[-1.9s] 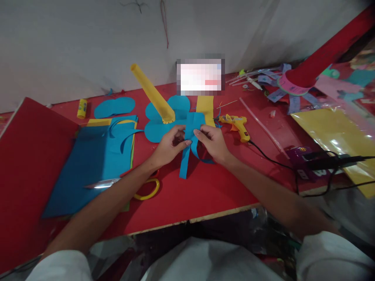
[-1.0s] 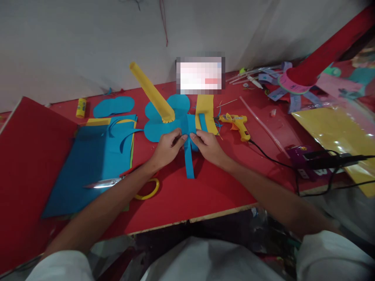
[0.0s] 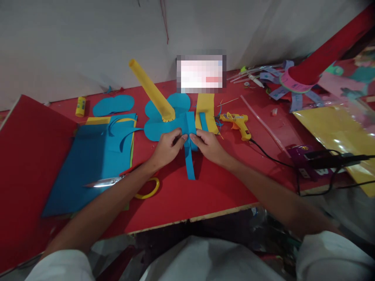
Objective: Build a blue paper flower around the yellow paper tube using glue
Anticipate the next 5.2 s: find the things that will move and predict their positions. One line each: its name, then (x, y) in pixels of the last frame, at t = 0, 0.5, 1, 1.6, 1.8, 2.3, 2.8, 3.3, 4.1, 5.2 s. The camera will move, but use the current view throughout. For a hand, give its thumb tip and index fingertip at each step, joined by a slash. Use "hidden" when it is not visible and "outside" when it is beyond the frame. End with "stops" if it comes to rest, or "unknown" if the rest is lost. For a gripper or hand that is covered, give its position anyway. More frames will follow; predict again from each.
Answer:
long blue paper strip: (188, 148) (187, 149) (189, 150) (188, 151) (188, 151) (186, 153) (189, 155) (189, 156) (188, 158) (189, 159)
curled blue paper strip: (194, 145) (195, 146) (196, 147) (196, 147) (196, 148) (197, 149) (196, 149) (196, 150) stops
right hand: (188, 134)/(201, 142) (188, 135)/(199, 143) (187, 135)/(197, 143) (188, 135)/(199, 143) (188, 136)/(199, 143) (188, 137)/(198, 143) (188, 136)/(196, 143) (187, 138)/(196, 144) (187, 136)/(197, 144) (191, 142)/(195, 145)

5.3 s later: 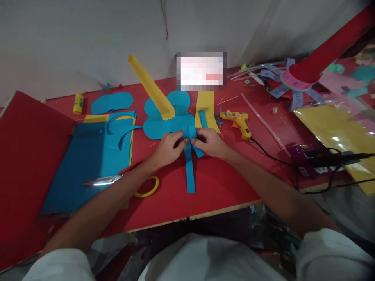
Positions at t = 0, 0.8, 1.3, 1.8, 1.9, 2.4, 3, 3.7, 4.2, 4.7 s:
long blue paper strip: (189, 158) (187, 159) (187, 159) (186, 159) (187, 159) (185, 156) (180, 155) (171, 169) (165, 169) (190, 148)
curled blue paper strip: (197, 151) (197, 151) (195, 149) (193, 148) (194, 149) (192, 147) (188, 150) (187, 151) (191, 149) (191, 148)
left hand: (188, 139)/(178, 146) (188, 140)/(179, 147) (188, 140)/(178, 147) (189, 137)/(179, 144) (190, 137)/(178, 144) (189, 133)/(177, 142) (190, 135)/(181, 137) (185, 138)/(184, 140) (182, 139)/(184, 140) (183, 143)/(185, 143)
right hand: (192, 141)/(195, 143) (192, 141)/(199, 144) (192, 140)/(198, 144) (188, 136)/(196, 141) (188, 135)/(195, 141) (189, 131)/(201, 139) (190, 133)/(193, 139) (187, 136)/(192, 140) (190, 132)/(192, 132) (192, 137)/(190, 141)

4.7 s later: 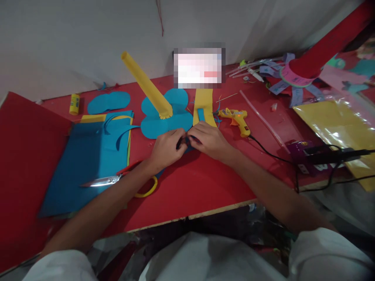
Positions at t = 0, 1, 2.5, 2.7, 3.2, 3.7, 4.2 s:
long blue paper strip: (188, 147) (163, 169) (187, 154) stops
left hand: (181, 142)/(183, 142) (184, 134)/(187, 125) (187, 134)/(185, 140) (188, 133)/(184, 140) (186, 136)/(184, 142) (184, 138)/(184, 143) (185, 133)/(184, 141)

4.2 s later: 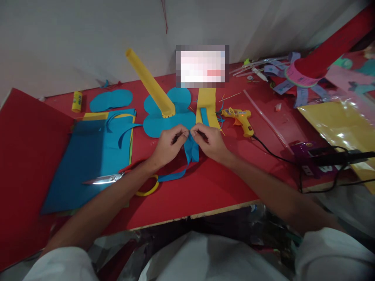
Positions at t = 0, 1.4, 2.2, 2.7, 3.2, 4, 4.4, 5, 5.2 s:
long blue paper strip: (188, 155) (194, 155) (185, 154) (185, 154) (190, 155) (193, 158) (194, 159) (191, 152) (191, 151)
curled blue paper strip: (195, 151) (200, 148) (195, 149) (193, 145) (197, 146) stops
left hand: (189, 132)/(186, 140) (191, 134)/(186, 137) (193, 132)/(180, 138) (191, 130)/(177, 138) (190, 133)/(179, 140) (190, 135)/(184, 142) (191, 134)/(184, 140) (191, 131)/(178, 139) (191, 131)/(178, 140)
right hand: (192, 133)/(194, 140) (190, 129)/(203, 138) (189, 131)/(200, 137) (190, 128)/(202, 135) (190, 133)/(199, 138) (191, 135)/(198, 139) unknown

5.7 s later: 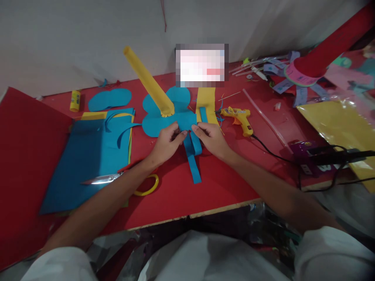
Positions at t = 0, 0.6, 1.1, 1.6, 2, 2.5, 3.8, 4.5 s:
long blue paper strip: (189, 150) (185, 137) (181, 130) (189, 135) (189, 128) (220, 84) (192, 135) (184, 151)
curled blue paper strip: (197, 144) (205, 138) (201, 157) (202, 169) stops
left hand: (189, 130)/(178, 138) (183, 121)/(175, 130) (177, 126)/(180, 128) (190, 130)/(188, 135) (188, 135)/(189, 130) (179, 121)/(178, 121) (195, 140)/(192, 141) (183, 141)/(181, 153)
right hand: (191, 126)/(205, 136) (201, 117)/(200, 129) (187, 132)/(189, 127) (195, 123)/(195, 124) (199, 119)/(191, 116) (205, 132)/(197, 113) (196, 135)/(186, 132) (192, 146)/(192, 144)

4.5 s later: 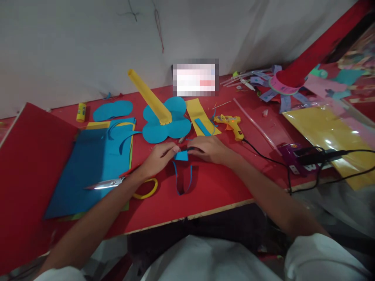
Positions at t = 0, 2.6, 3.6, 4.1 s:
long blue paper strip: (182, 155) (174, 157) (173, 153) (174, 153)
yellow hot glue gun: (231, 123) hidden (228, 130) (223, 139)
left hand: (180, 146)/(179, 157) (181, 155)/(180, 157) (178, 151)/(177, 157) (179, 151)/(178, 157)

